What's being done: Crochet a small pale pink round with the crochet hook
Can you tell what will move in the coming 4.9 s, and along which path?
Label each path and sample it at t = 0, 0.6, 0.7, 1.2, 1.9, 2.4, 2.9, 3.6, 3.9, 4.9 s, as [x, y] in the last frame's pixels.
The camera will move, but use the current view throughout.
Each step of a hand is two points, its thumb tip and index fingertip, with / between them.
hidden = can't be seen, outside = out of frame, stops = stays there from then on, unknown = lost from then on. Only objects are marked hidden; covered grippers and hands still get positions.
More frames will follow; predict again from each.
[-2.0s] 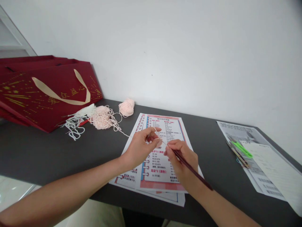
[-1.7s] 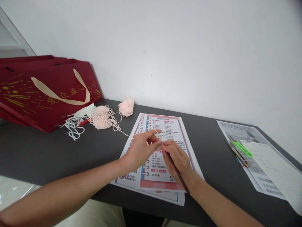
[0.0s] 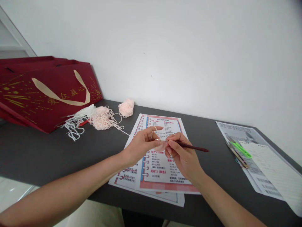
dark red-handled crochet hook: [184, 145] [188, 149] [191, 147] [194, 149] [182, 141] [190, 142] [192, 155] [175, 169] [168, 171] [189, 154]
small pale pink crochet round: [160, 147] [158, 146] [157, 144] [154, 148] [157, 145] [159, 148] [158, 147] [159, 151] [157, 149] [155, 141]
left hand: [164, 142]/[164, 128] [162, 140]/[165, 131] [161, 139]/[164, 130] [159, 144]/[166, 136] [162, 142]/[164, 134] [163, 143]/[165, 133] [162, 143]/[164, 134] [164, 148]/[166, 139] [164, 144]/[164, 136] [159, 138]/[159, 143]
right hand: [170, 141]/[172, 143] [171, 143]/[172, 144] [173, 142]/[175, 142] [174, 148]/[177, 147] [172, 139]/[175, 141] [174, 140]/[178, 143] [170, 146]/[173, 149] [163, 156]/[159, 160] [162, 152]/[159, 158] [170, 147]/[171, 148]

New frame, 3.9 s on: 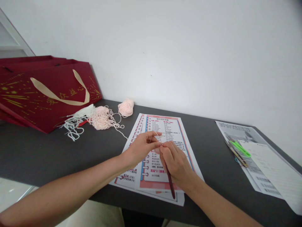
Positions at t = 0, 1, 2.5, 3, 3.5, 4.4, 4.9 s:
dark red-handled crochet hook: [168, 170] [189, 154] [186, 149] [192, 148] [193, 149] [191, 146] [182, 142]
small pale pink crochet round: [157, 149] [154, 140] [160, 147] [155, 145] [152, 147] [150, 150] [158, 145]
left hand: [163, 144]/[164, 135] [159, 138]/[159, 142] [165, 141]/[165, 131] [163, 140]/[164, 131] [160, 146]/[166, 134] [159, 152]/[167, 144] [163, 143]/[163, 126]
right hand: [162, 151]/[159, 157] [169, 147]/[171, 148] [169, 143]/[171, 143] [172, 143]/[175, 144] [173, 147]/[176, 147] [174, 148]/[179, 148] [170, 138]/[174, 141]

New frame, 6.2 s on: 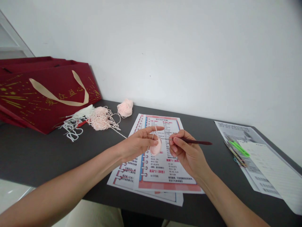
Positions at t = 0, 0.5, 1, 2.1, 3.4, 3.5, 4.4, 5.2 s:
dark red-handled crochet hook: [187, 141] [191, 146] [181, 141] [184, 143] [194, 155] [194, 156] [181, 167] [172, 169]
left hand: [160, 143]/[165, 128] [155, 144]/[167, 135] [163, 143]/[162, 125] [163, 143]/[163, 128] [160, 141]/[160, 126] [160, 142]/[160, 126] [155, 139]/[159, 124] [158, 140]/[159, 127]
right hand: [174, 138]/[178, 139] [175, 144]/[179, 144] [171, 137]/[175, 140] [171, 139]/[172, 141] [172, 144]/[173, 147] [171, 144]/[172, 148] [165, 151]/[165, 154] [162, 153]/[158, 157]

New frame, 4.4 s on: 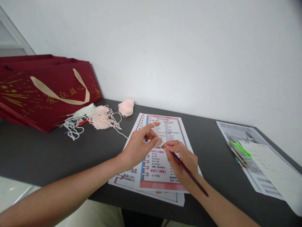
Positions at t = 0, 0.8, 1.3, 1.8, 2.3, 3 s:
dark red-handled crochet hook: [184, 167] [174, 169] [174, 169] [187, 159] [180, 168] [184, 143]
left hand: [157, 139]/[161, 124] [160, 140]/[161, 127] [164, 143]/[164, 131] [160, 137]/[158, 121] [159, 136]/[162, 122] [164, 142]/[165, 128]
right hand: [167, 151]/[167, 154] [164, 153]/[160, 157] [164, 153]/[160, 157] [168, 146]/[169, 148] [167, 153]/[165, 157] [172, 139]/[176, 144]

